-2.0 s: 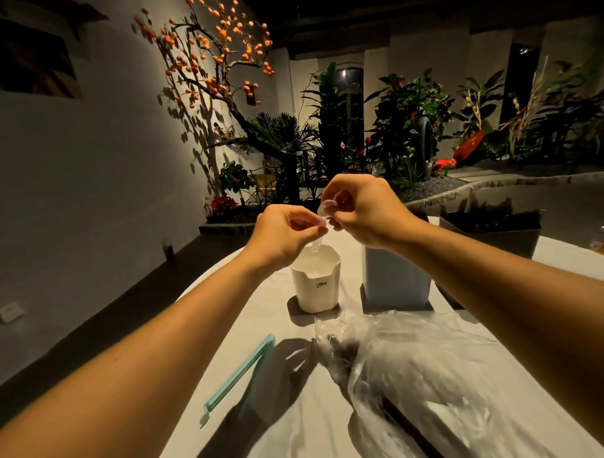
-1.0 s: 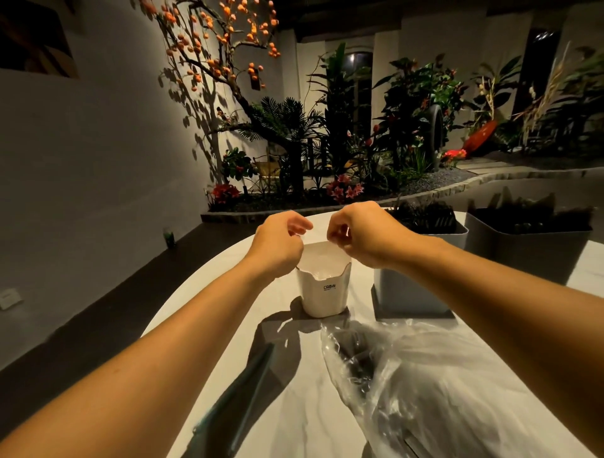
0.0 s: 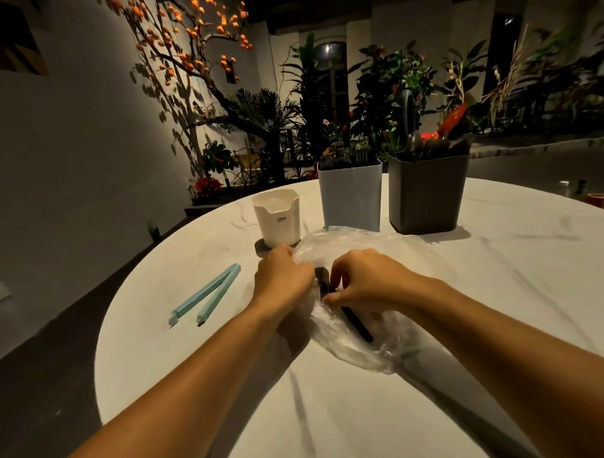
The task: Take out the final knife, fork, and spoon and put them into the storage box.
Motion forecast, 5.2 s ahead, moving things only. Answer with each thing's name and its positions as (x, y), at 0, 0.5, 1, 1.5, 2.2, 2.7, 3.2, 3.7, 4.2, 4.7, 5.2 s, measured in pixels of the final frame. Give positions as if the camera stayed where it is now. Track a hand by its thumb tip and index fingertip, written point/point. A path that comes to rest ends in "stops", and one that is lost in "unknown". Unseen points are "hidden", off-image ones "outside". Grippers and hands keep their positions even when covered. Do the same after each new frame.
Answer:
clear plastic bag: (368, 297) (385, 294) (394, 284) (377, 307) (385, 307) (382, 313) (382, 315) (363, 326) stops
dark plastic knife: hidden hidden hidden hidden hidden (376, 271) (353, 239) (344, 251) (323, 251) (320, 250) (331, 240)
black plastic forks: (345, 310) (350, 294) (339, 276) (351, 262) (366, 267) (363, 272) (344, 235) (341, 251) (316, 252) (311, 250) (342, 228)
clear plastic spoon: hidden hidden hidden hidden hidden (367, 251) (368, 255) (369, 259) (370, 264) (372, 247) (373, 230)
left hand: (304, 264)/(300, 251) (309, 266)/(307, 255) (320, 261)/(297, 234) (313, 256)/(322, 246) (349, 277)/(335, 233) (319, 279)/(285, 235) (328, 265)/(313, 250) (333, 221)/(357, 234) (304, 224)/(336, 233) (295, 222)/(325, 226) (318, 237)/(317, 213)
right hand: (320, 297)/(327, 286) (317, 285)/(337, 272) (336, 286)/(338, 271) (336, 266)/(346, 272) (356, 269)/(351, 275) (352, 269)/(340, 272) (343, 234)/(322, 235) (333, 240)/(321, 259) (337, 245)/(317, 258) (331, 249)/(322, 265) (337, 240)/(331, 257)

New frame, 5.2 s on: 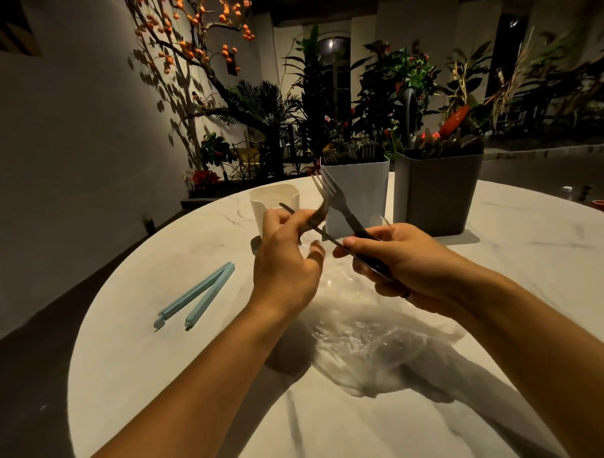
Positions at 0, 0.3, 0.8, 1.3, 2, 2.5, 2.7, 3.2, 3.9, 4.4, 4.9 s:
dark plastic knife: (335, 241) (306, 191) (321, 231) (320, 231) (335, 260) (390, 198) (390, 190) (440, 131) (436, 90) (421, 136) hidden
black plastic forks: (347, 229) (353, 226) (328, 246) (322, 259) (337, 262) (345, 233) (355, 198) (401, 126) (402, 107) (381, 131) (361, 155)
clear plastic spoon: (382, 231) (387, 226) (378, 244) (368, 264) (375, 232) (358, 198) (376, 169) (422, 97) (419, 94) (397, 107) (386, 122)
left hand: (319, 237)/(319, 210) (321, 215)/(321, 226) (322, 215)/(359, 228) (323, 221)/(351, 246) (371, 229)/(377, 260) (359, 195)/(376, 229) (370, 172)/(386, 190) (426, 91)/(437, 110) (423, 80)/(434, 94) (395, 107)/(402, 116) (378, 144)/(381, 143)
right hand: (342, 241)/(334, 260) (363, 219)/(335, 245) (338, 236)/(336, 273) (358, 212)/(345, 249) (364, 198)/(351, 210) (387, 163)/(376, 160) (385, 159)/(379, 161) (441, 81)/(433, 90) (441, 68)/(436, 63) (426, 120)/(427, 108) (378, 75)/(372, 117)

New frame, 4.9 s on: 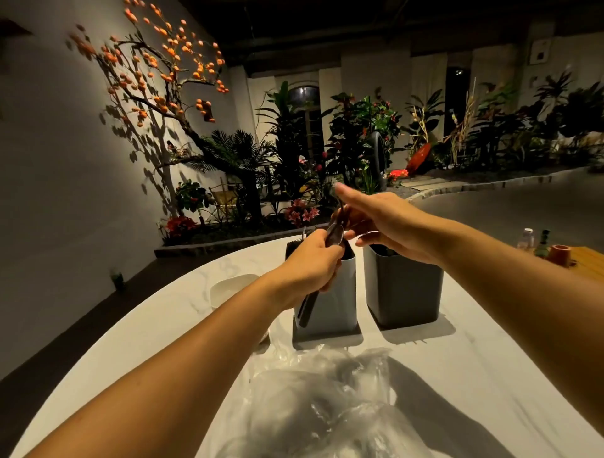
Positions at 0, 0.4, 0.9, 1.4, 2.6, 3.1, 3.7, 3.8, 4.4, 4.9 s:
black plastic forks: (323, 264) (313, 294) (299, 308) (300, 320) (318, 191) (319, 220) (316, 241) (318, 246) hidden hidden
clear plastic spoon: (346, 230) (336, 250) (320, 281) hidden (301, 163) (301, 203) (303, 227) (302, 235) (246, 257) (230, 289)
left hand: (340, 248)/(343, 248) (335, 246)/(336, 282) (319, 274)/(334, 290) (309, 276)/(341, 298) (320, 172)/(328, 172) (319, 212)/(320, 209) (305, 236)/(318, 223) (305, 238)/(321, 234) (248, 250)/(247, 244) (229, 281)/(220, 277)
right hand: (332, 194)/(331, 226) (326, 238)/(325, 242) (340, 269)/(329, 241) (332, 263)/(322, 253) (324, 158)/(316, 149) (326, 218)/(323, 208) (326, 232)/(315, 231) (331, 238)/(317, 241) (247, 249)/(242, 240) (230, 272)/(228, 270)

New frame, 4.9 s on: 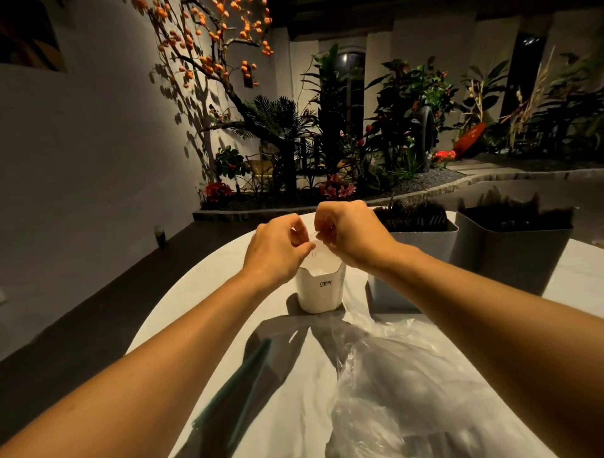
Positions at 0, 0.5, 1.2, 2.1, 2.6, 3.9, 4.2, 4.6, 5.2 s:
clear plastic bag: (425, 392) (425, 392) (437, 421) (450, 401) (414, 382) (468, 428) (470, 442) (471, 456) outside
bunch of clear plastic spoons: hidden hidden hidden hidden hidden hidden (446, 401) (455, 410) (503, 434)
left hand: (316, 242)/(307, 237) (317, 248)/(317, 246) (433, 302)/(430, 308) (444, 417)/(438, 335) (395, 422)/(392, 357) (425, 434)/(413, 346) outside/(417, 351) outside/(420, 356) (425, 407)/(456, 384)
right hand: (317, 233)/(316, 231) (328, 250)/(321, 251) (443, 339)/(446, 347) (463, 406)/(439, 390) (424, 401)/(415, 350) (418, 423)/(406, 364) (432, 429)/(409, 378) (430, 423)/(407, 387) (457, 410)/(450, 437)

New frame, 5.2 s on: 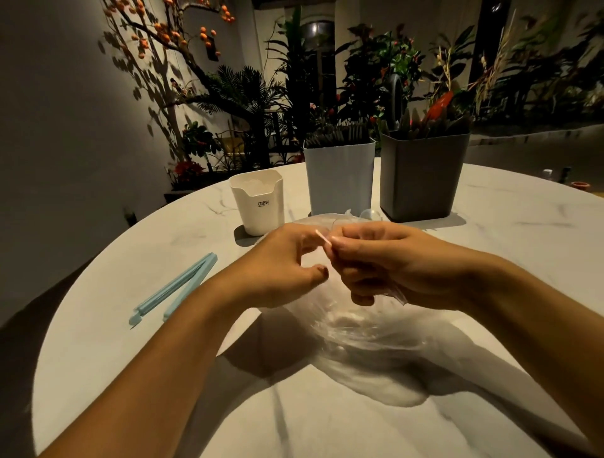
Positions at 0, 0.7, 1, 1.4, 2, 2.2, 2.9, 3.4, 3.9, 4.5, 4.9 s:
bunch of clear plastic spoons: (368, 257) (361, 250) (382, 220) (389, 212) (373, 236) (357, 236) (361, 247) (349, 235) (316, 200) (253, 141) (261, 157)
left hand: (330, 270)/(351, 246) (330, 219)/(331, 215) (310, 201)/(317, 188) (337, 226)/(338, 226) (339, 187)/(349, 199) (346, 213)/(350, 210) (350, 228)/(365, 230) (346, 225)/(343, 215) (293, 161)/(293, 154) (250, 126)/(250, 117) (256, 147)/(258, 141)
right hand: (334, 244)/(332, 269) (348, 236)/(341, 260) (367, 209)/(337, 221) (384, 190)/(353, 188) (354, 215)/(353, 256) (341, 228)/(347, 262) (345, 255)/(337, 229) (340, 240)/(332, 227) (288, 169)/(286, 172) (249, 124)/(253, 122) (252, 146)/(257, 141)

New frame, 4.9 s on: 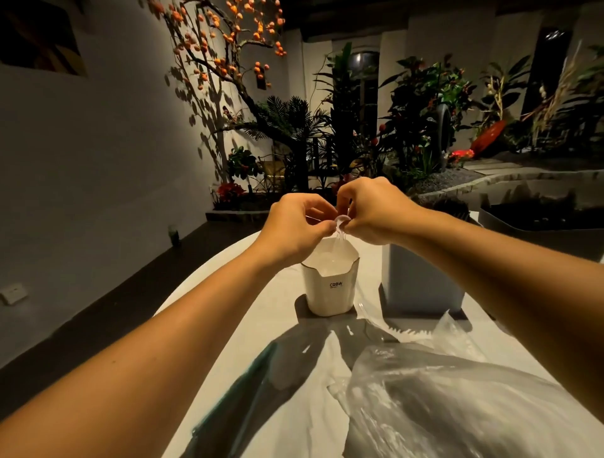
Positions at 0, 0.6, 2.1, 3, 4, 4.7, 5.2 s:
clear plastic bag: (462, 401) (462, 401) (431, 422) (418, 426) (409, 411) (406, 395) (413, 407)
left hand: (337, 225)/(338, 217) (335, 250)/(338, 249) outside/(445, 375) outside/(436, 430) outside/(425, 417) outside/(401, 442) outside/(423, 377)
right hand: (331, 222)/(337, 218) (347, 241)/(341, 241) outside/(421, 445) outside/(429, 424) (443, 452)/(427, 435) outside/(472, 422) (450, 424)/(425, 379)

